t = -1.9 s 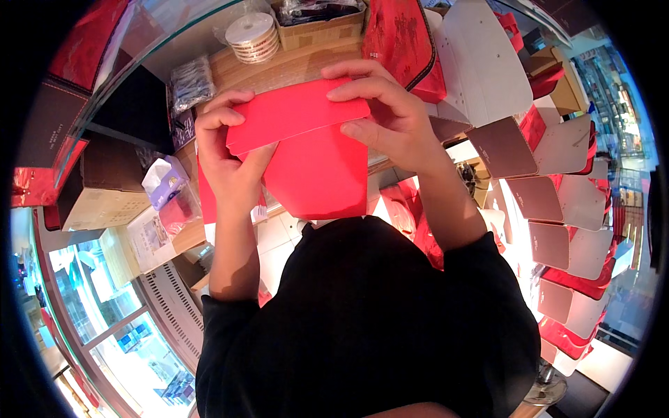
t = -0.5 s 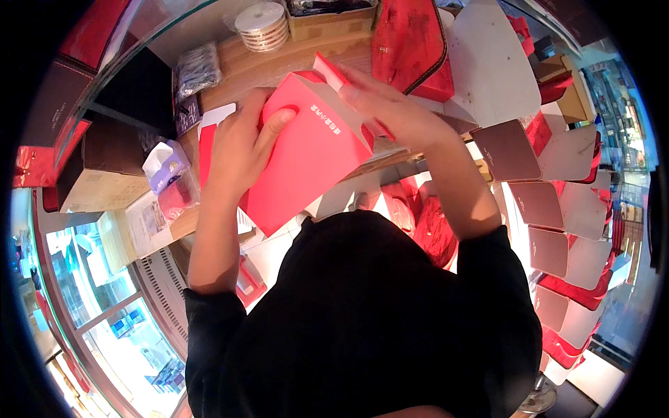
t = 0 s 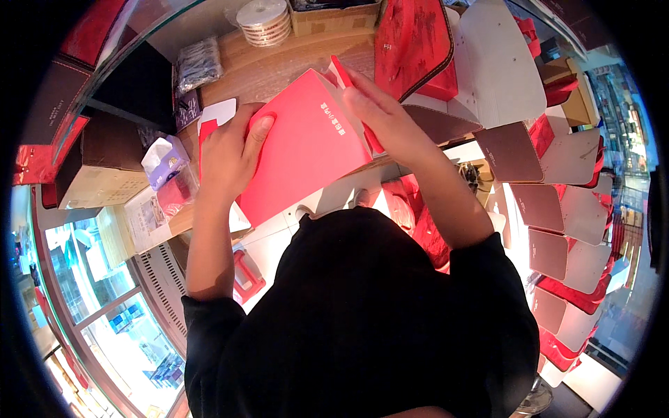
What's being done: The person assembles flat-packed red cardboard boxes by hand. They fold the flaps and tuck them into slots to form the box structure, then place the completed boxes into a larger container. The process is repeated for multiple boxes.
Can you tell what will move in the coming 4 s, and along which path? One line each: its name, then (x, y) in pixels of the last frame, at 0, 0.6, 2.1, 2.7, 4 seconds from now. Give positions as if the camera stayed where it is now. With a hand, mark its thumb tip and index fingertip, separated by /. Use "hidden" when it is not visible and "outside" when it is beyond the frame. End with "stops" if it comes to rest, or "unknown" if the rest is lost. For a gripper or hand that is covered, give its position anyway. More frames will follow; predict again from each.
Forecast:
small red cardboard box: (298, 144) (304, 143) (309, 154) (306, 169) (300, 167)
left hand: (271, 117)/(261, 111) (263, 118)/(257, 118) (281, 128)/(269, 126) (314, 120)/(306, 103) (262, 125)/(257, 137)
right hand: (339, 96)/(333, 68) (335, 93)/(335, 59) (334, 112)/(324, 76) (319, 144)/(315, 85) (324, 157)/(331, 84)

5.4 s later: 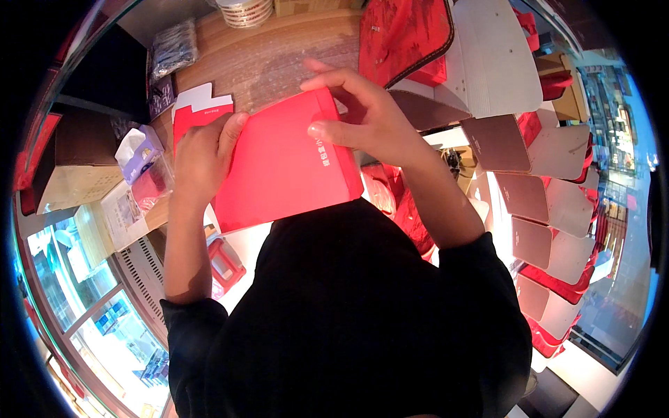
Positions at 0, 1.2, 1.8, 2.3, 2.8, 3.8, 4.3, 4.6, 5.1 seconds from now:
small red cardboard box: (284, 162) (289, 159) (287, 157) (291, 156) (294, 158) (314, 133) (331, 121) (326, 133) (328, 141)
left hand: (242, 114)/(235, 123) (239, 115)/(232, 122) (230, 112)/(229, 119) (228, 118)/(231, 122) (219, 120)/(228, 124) (216, 57)/(204, 40) (231, 77)/(248, 54) (250, 73)/(271, 66) (285, 109)/(300, 70)
right hand: (315, 131)/(304, 79) (318, 91)/(301, 76) (304, 130)/(307, 60) (319, 100)/(303, 69) (337, 89)/(317, 55) (352, 135)/(350, 47) (353, 119)/(361, 33) (344, 129)/(339, 46) (340, 129)/(341, 77)

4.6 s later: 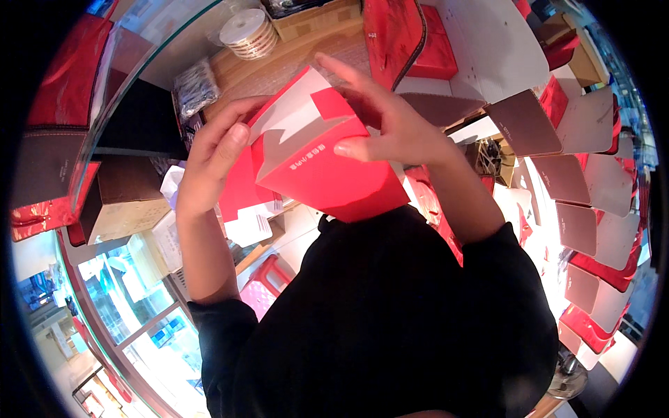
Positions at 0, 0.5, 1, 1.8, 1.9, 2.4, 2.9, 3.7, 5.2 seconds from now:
small red cardboard box: (326, 155) (330, 162) (333, 160) (328, 147) (328, 147) (328, 147) (324, 149) (322, 147) (330, 138)
left hand: (244, 120)/(268, 104) (282, 143)/(293, 103) (296, 147)/(308, 102) (277, 99)/(300, 68) (274, 99)/(296, 65) (275, 109)/(294, 76) (278, 116)/(300, 80) (266, 108)/(272, 71) (259, 131)/(256, 93)
right hand: (342, 148)/(322, 71) (340, 148)/(332, 99) (332, 151)/(321, 72) (315, 77)/(309, 49) (311, 73)/(303, 52) (312, 75)/(301, 60) (308, 99)/(295, 66) (327, 127)/(315, 86) (364, 85)/(350, 61)

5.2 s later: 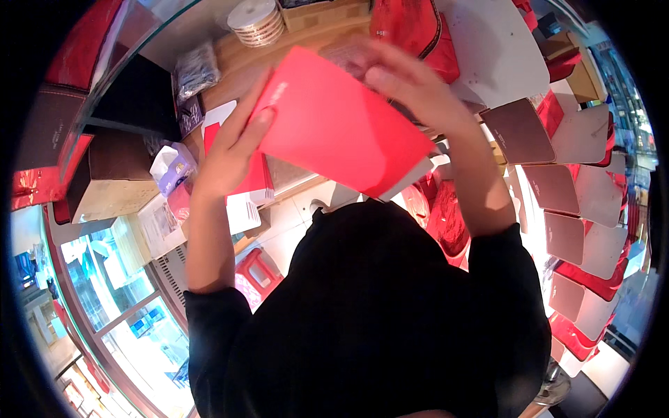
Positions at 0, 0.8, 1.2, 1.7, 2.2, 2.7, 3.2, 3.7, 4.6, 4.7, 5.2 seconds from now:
small red cardboard box: (334, 123) (273, 89) (289, 158) (316, 171) (318, 173) (317, 176) (307, 165) (308, 155) (295, 152) stops
left hand: (266, 109)/(264, 73) (235, 171)/(205, 152) (253, 133)/(219, 89) (268, 131)/(275, 120) (265, 133)/(265, 124) (272, 131)/(272, 106) (273, 115)/(269, 84) (277, 135)/(264, 108) (249, 125)/(251, 100) (249, 124)/(252, 98) (258, 127)/(255, 97)
right hand: (376, 73)/(363, 51) (299, 64)/(326, 33) (304, 127)/(299, 60) (333, 108)/(335, 108) (343, 107)/(339, 97) (324, 115)/(311, 94) (327, 116)/(301, 94) (337, 111)/(314, 82) (311, 95)/(294, 60) (308, 99)/(292, 58) (316, 107)/(294, 75)

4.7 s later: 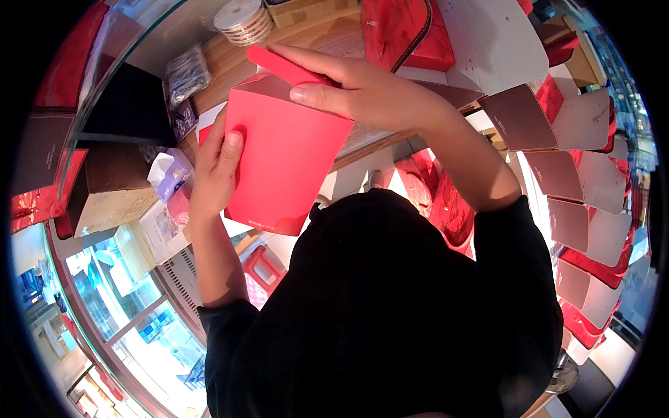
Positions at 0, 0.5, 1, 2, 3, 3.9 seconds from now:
small red cardboard box: (284, 152) (287, 154) (292, 159) (300, 163) (292, 159) (314, 141)
right hand: (295, 98)/(277, 56) (305, 106)/(280, 73) (299, 101)/(268, 75) (304, 96)/(293, 79) (307, 141)/(287, 71) (346, 133)/(324, 108)

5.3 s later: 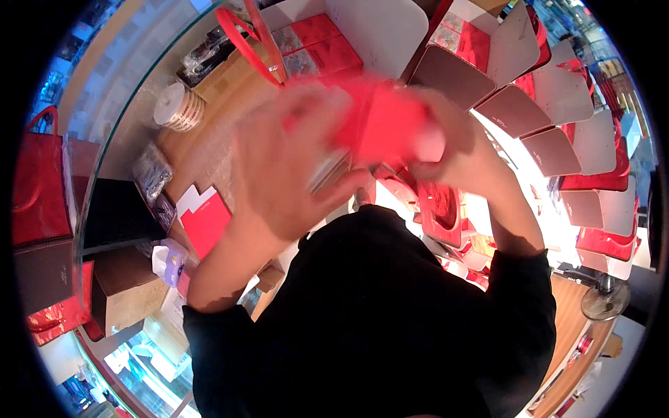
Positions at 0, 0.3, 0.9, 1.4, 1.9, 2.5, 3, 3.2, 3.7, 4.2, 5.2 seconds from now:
small red cardboard box: (366, 120) (357, 30) (321, 58) (308, 52) (314, 85) (317, 90) (319, 94) (322, 95) (322, 95) (342, 73) (446, 417)
large red and brown gift carrier with white interior: (334, 47) (332, 87) (315, 73) (313, 69) (312, 65) (315, 64) (314, 63) (317, 63) (317, 56) (331, 45) outside
left hand: (337, 157)/(334, 102) (295, 83)/(289, 48) (250, 105)/(235, 95) (244, 107)/(228, 100) (247, 106)/(228, 99) (250, 106)/(231, 99) (251, 106)/(234, 99) (252, 105)/(235, 97) (260, 104)/(243, 92) (244, 81)/(194, 62) (384, 267)/(382, 270)
right hand: (416, 149)/(411, 82) (398, 34)/(403, 3) (343, 69)/(315, 37) (333, 50)/(306, 33) (340, 90)/(306, 64) (328, 103)/(311, 87) (324, 107)/(307, 91) (304, 101)/(308, 88) (324, 97)/(324, 89) (373, 31)/(394, 2) (496, 406)/(504, 393)

